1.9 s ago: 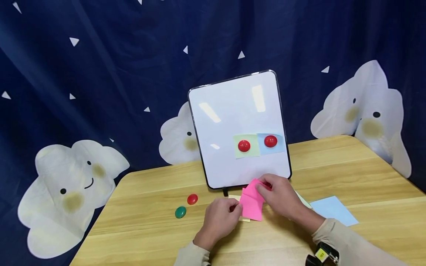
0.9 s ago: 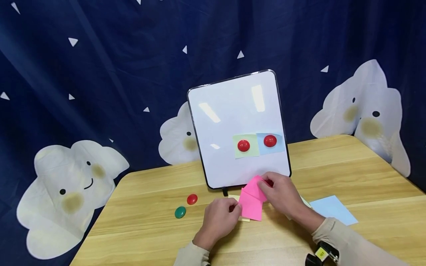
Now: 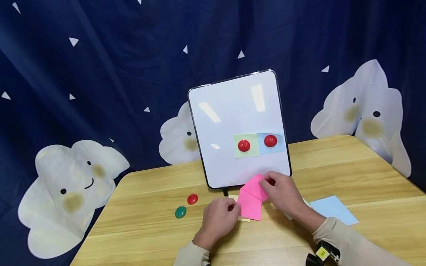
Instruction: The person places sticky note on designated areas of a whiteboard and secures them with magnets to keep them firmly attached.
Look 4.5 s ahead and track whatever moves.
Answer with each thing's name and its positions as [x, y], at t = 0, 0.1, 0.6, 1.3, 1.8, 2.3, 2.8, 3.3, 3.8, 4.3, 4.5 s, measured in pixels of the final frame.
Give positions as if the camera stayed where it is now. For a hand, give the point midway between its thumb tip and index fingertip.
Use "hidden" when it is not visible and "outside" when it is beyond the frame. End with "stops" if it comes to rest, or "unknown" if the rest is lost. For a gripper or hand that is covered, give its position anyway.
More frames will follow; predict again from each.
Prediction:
pink sticky note: [256, 187] [256, 187] [257, 185] [259, 183] [261, 183] [262, 181] [264, 180] [263, 180] [258, 183] [250, 190] [249, 190]
left hand: [237, 212] [237, 212] [235, 212] [233, 214] [230, 215] [230, 214] [231, 215] [231, 214] [231, 211] [233, 203] [232, 199]
right hand: [259, 183] [260, 182] [262, 180] [265, 178] [266, 177] [269, 175] [271, 175] [268, 175] [263, 179] [253, 187] [251, 190]

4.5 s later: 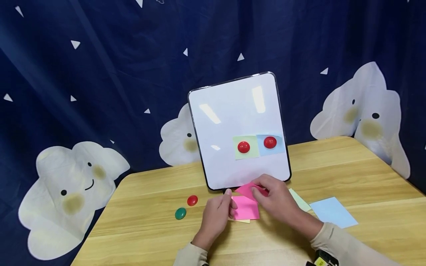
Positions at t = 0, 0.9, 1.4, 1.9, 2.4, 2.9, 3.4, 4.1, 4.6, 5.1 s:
pink sticky note: [248, 191] [241, 197] [243, 199] [246, 199] [248, 201] stops
left hand: [232, 201] [233, 199] [232, 199] [234, 200] [234, 199] [234, 200] [231, 199] [206, 197] [189, 198] [181, 203]
right hand: [251, 191] [246, 200] [247, 199] [254, 189] stops

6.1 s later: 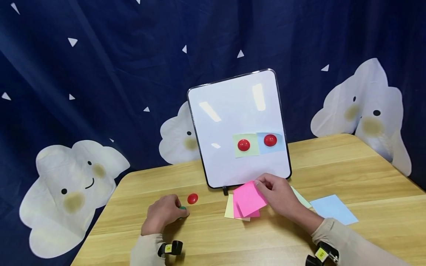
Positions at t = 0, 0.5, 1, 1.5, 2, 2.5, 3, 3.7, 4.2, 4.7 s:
green round magnet: [182, 209] [182, 206] [186, 200] [196, 199] [207, 199] [213, 198] [225, 196] [237, 194] [239, 195] [241, 196]
left hand: [181, 213] [181, 210] [186, 205] [197, 200] [208, 200] [215, 200] [227, 198] [239, 195] [242, 196] [245, 197]
right hand: [254, 186] [254, 186] [254, 186] [254, 185] [254, 185] [254, 184] [254, 184] [249, 187] [247, 189] [244, 194]

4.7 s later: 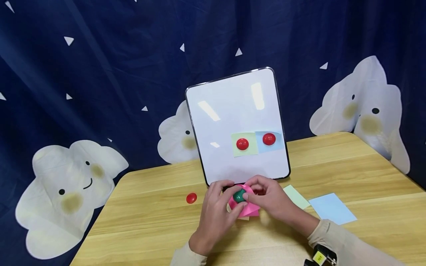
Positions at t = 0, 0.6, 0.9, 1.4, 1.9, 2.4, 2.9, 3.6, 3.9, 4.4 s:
pink sticky note: [247, 202] [243, 197] [244, 193] [245, 187] [230, 167] [222, 153] [221, 150] stops
green round magnet: [240, 196] [242, 188] [243, 186] [244, 180] [228, 161] [220, 149] [219, 146] [222, 145] stops
left hand: [243, 196] [238, 188] [242, 189] [243, 181] [227, 163] [220, 150] [219, 147] stops
right hand: [243, 194] [246, 188] [247, 186] [252, 178] [257, 178] [256, 180] [256, 180] [254, 182] stops

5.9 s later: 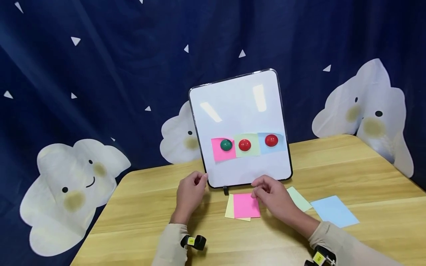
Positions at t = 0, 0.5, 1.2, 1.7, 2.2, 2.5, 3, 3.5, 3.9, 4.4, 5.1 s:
pink sticky note pad: [246, 205] [247, 205] [248, 206] [248, 208] [250, 207] [252, 209] [254, 211] [260, 222] stops
red round magnet: [193, 198] [193, 198] [194, 195] [194, 195] [202, 194] [209, 195] [214, 196] [215, 197] [215, 197] [215, 199] [221, 202]
yellow sticky note: [230, 207] [230, 207] [230, 207] [230, 207] [230, 207] [235, 208] [236, 209] [236, 210] [237, 210] [238, 205] [239, 202]
left hand: [205, 179] [195, 184] [196, 197] [195, 198] [203, 198] [210, 199] [216, 199] [216, 200] [217, 200] [220, 201] [226, 204]
right hand: [254, 189] [248, 195] [249, 201] [241, 216] [242, 213] [245, 211] [248, 210] [241, 217] [243, 220] [247, 215] [250, 209]

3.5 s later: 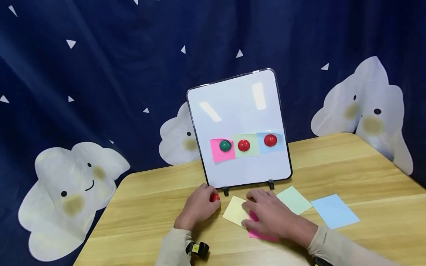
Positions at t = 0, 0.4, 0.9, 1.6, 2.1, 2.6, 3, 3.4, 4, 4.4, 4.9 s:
pink sticky note pad: [260, 226] [272, 225] stops
red round magnet: [215, 198] [215, 198] [215, 200] [221, 203] [222, 204] [222, 203] [223, 204] stops
yellow sticky note: [236, 211] [237, 211] [238, 206] [239, 203] [240, 203] [241, 202] [241, 199] [243, 197] [248, 193] [250, 190] [257, 179]
yellow sticky note pad: hidden hidden [237, 217] [240, 214] [242, 213] [243, 213] stops
left hand: [217, 201] [217, 200] [220, 202] [226, 205] [228, 206] [229, 205] [231, 207] stops
right hand: [242, 217] [244, 220] [247, 216] [250, 209] [249, 210] [250, 206] [249, 199] [250, 195] [257, 188] [260, 185] [268, 176]

